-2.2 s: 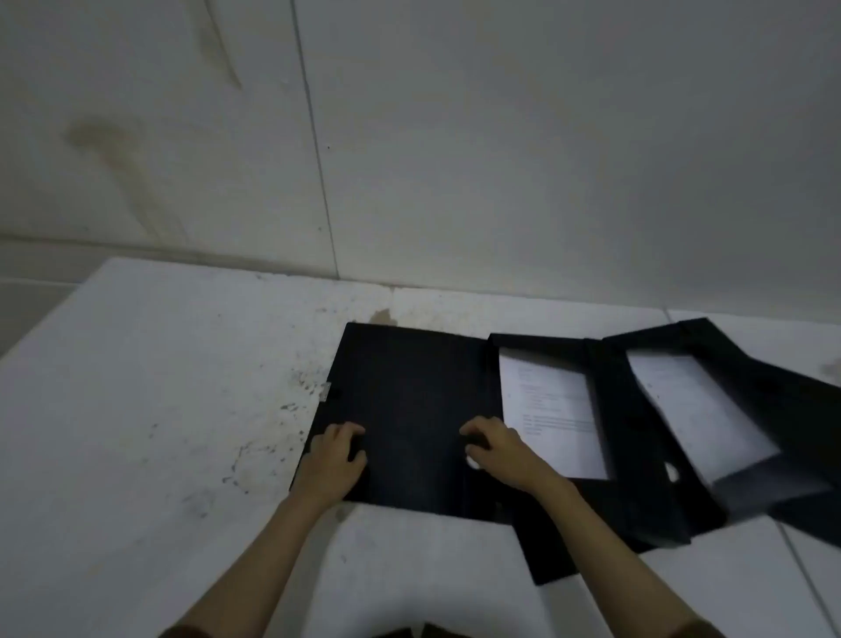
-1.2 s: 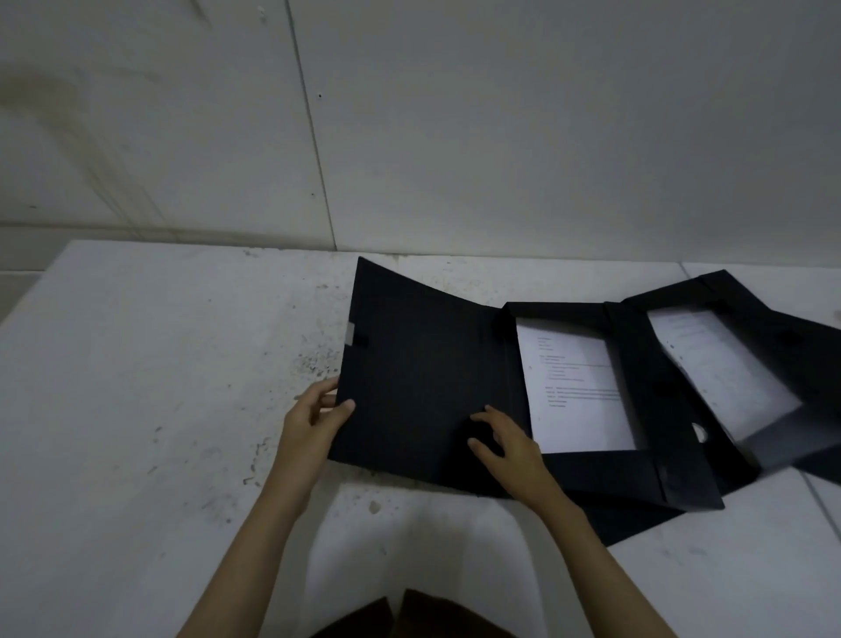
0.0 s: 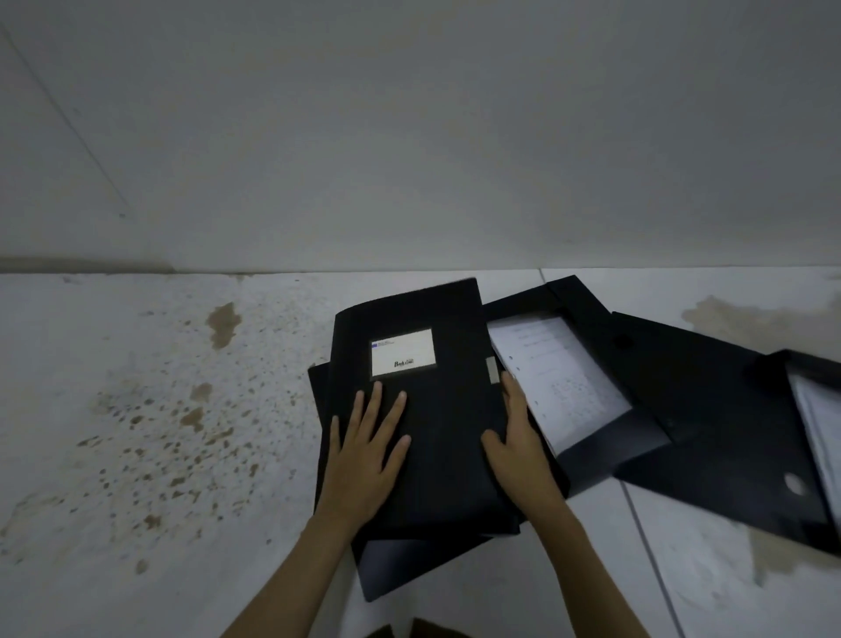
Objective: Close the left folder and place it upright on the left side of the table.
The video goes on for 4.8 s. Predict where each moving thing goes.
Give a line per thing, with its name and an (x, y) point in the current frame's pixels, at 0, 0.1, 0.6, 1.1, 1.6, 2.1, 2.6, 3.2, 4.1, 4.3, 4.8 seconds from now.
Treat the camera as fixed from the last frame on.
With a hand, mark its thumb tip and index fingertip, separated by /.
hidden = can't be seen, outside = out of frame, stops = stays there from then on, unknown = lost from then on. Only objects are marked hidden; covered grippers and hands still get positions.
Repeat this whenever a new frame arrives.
black box folder with white label: (414, 410) (415, 415) (412, 422) (411, 421) (206, 408) outside outside outside outside outside outside
left hand: (405, 440)/(398, 389) (411, 441)/(405, 397) (419, 444)/(409, 403) (350, 419)/(325, 408) (48, 459)/(28, 448) outside outside outside outside outside outside
right hand: (483, 430)/(499, 371) (485, 439)/(504, 384) (476, 454)/(487, 420) (468, 435)/(503, 401) (257, 422)/(281, 376) outside outside outside outside outside outside

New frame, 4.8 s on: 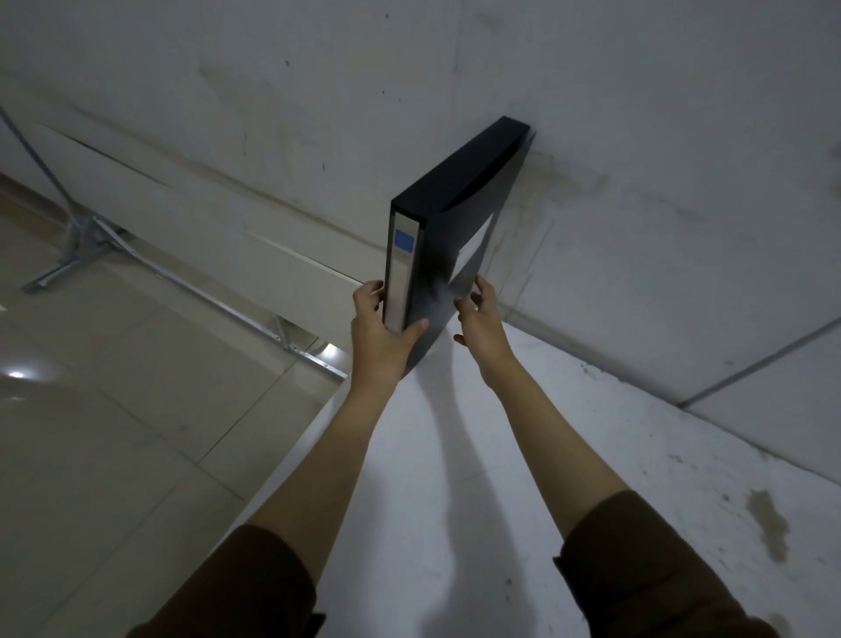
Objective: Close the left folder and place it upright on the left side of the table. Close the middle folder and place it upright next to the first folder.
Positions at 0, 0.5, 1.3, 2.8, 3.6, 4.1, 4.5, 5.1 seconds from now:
black box folder with white label: (447, 243) (424, 247) stops
left hand: (426, 322)/(381, 285) (492, 365)/(476, 348) outside outside outside outside outside outside
right hand: (459, 298)/(479, 276) (590, 343)/(574, 318) outside outside outside unknown

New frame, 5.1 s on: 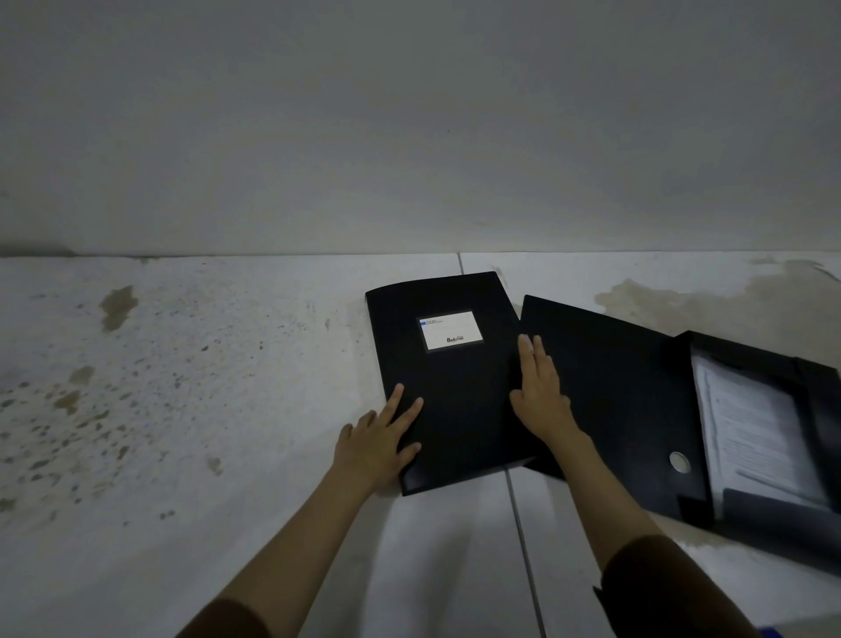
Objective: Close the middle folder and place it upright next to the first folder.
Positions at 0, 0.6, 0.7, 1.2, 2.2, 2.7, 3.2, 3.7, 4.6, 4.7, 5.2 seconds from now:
black box folder with white label: (453, 381) (452, 383) (439, 388) (222, 357) outside outside outside outside outside outside outside
left hand: (420, 443)/(420, 395) (405, 438)/(385, 396) (390, 434)/(369, 397) (104, 411)/(70, 395) outside outside outside outside outside outside outside
right hand: (517, 393)/(522, 340) (505, 394)/(531, 355) (497, 395)/(524, 362) (297, 362)/(318, 329) outside outside outside outside outside outside outside

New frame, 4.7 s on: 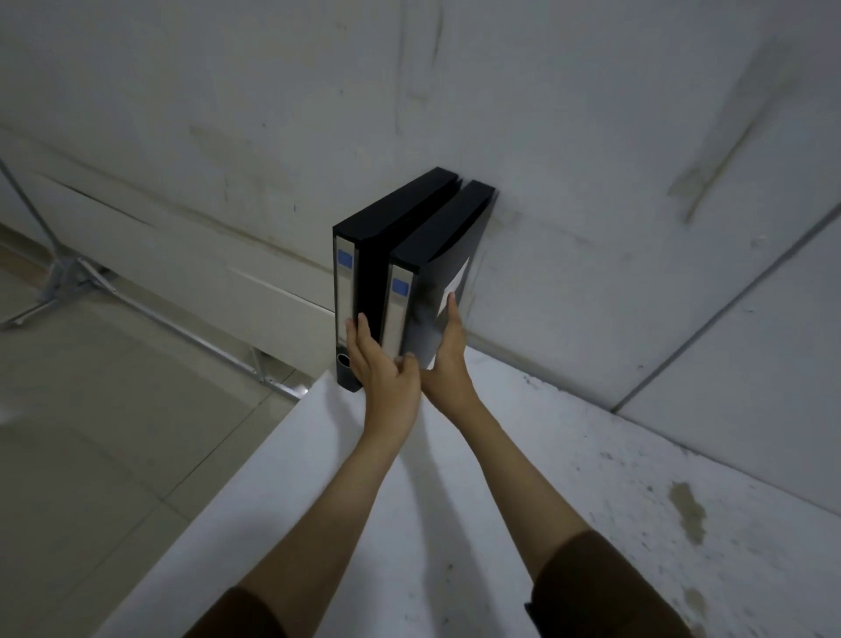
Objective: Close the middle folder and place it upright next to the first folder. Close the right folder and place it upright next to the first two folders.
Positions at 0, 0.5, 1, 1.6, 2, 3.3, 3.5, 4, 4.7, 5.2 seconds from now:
black box folder with white label: (436, 287) (436, 311) stops
left hand: (407, 354)/(360, 311) (538, 478)/(528, 436) outside outside outside outside outside outside outside outside
right hand: (396, 355)/(444, 299) (543, 482)/(552, 416) outside outside outside outside outside outside outside outside

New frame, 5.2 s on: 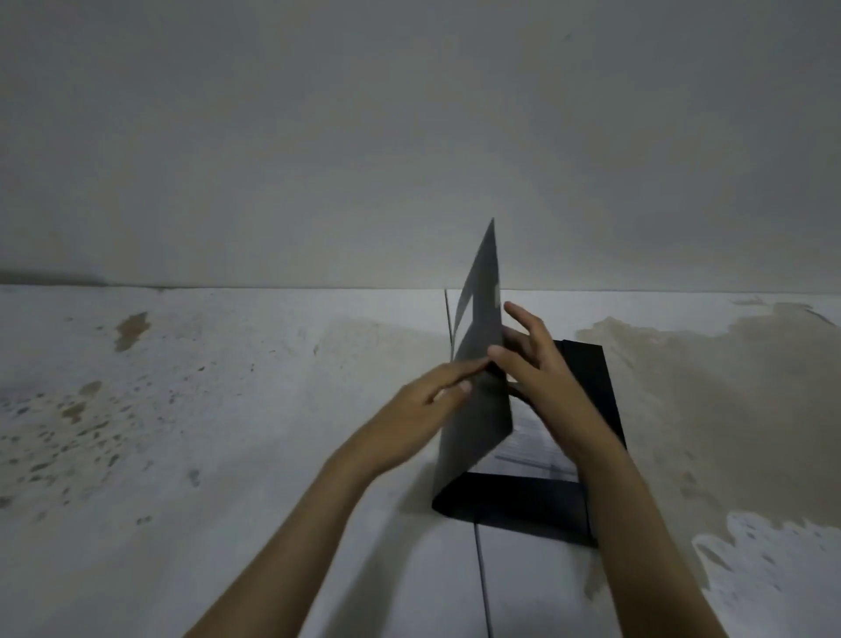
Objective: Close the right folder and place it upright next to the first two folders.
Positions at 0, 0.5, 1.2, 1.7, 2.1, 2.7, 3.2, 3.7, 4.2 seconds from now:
black box folder with white label: (513, 421) (541, 420) (486, 414) (468, 416) (468, 417) (406, 398) (12, 405) outside outside
left hand: (470, 378)/(491, 352) (466, 472)/(480, 430) (461, 437)/(455, 393) (459, 458)/(442, 405) (441, 435)/(411, 387) (344, 415)/(312, 398) outside outside outside
right hand: (493, 344)/(500, 303) (605, 430)/(612, 396) (523, 456)/(556, 425) (509, 454)/(539, 403) (508, 453)/(533, 405) (455, 439)/(487, 390) (133, 453)/(161, 390) outside outside

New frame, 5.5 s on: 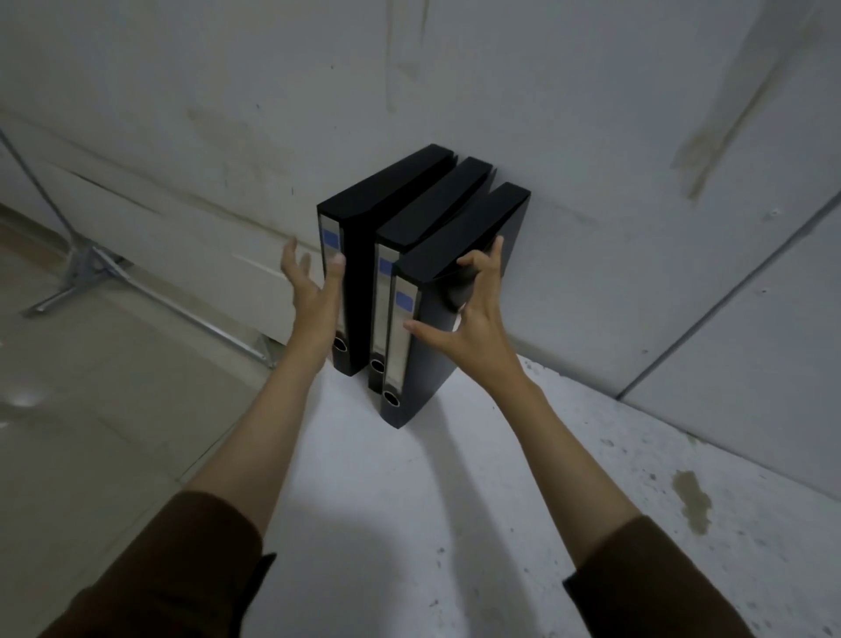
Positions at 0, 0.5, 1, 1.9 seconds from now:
black box folder with white label: (449, 300) (450, 286) (442, 275) (449, 283)
left hand: (346, 258)/(305, 241) (368, 253)/(360, 247) (364, 250)/(356, 245) (339, 239)/(337, 239)
right hand: (407, 322)/(449, 263) (392, 338)/(479, 265) (393, 329)/(468, 256) (413, 320)/(487, 255)

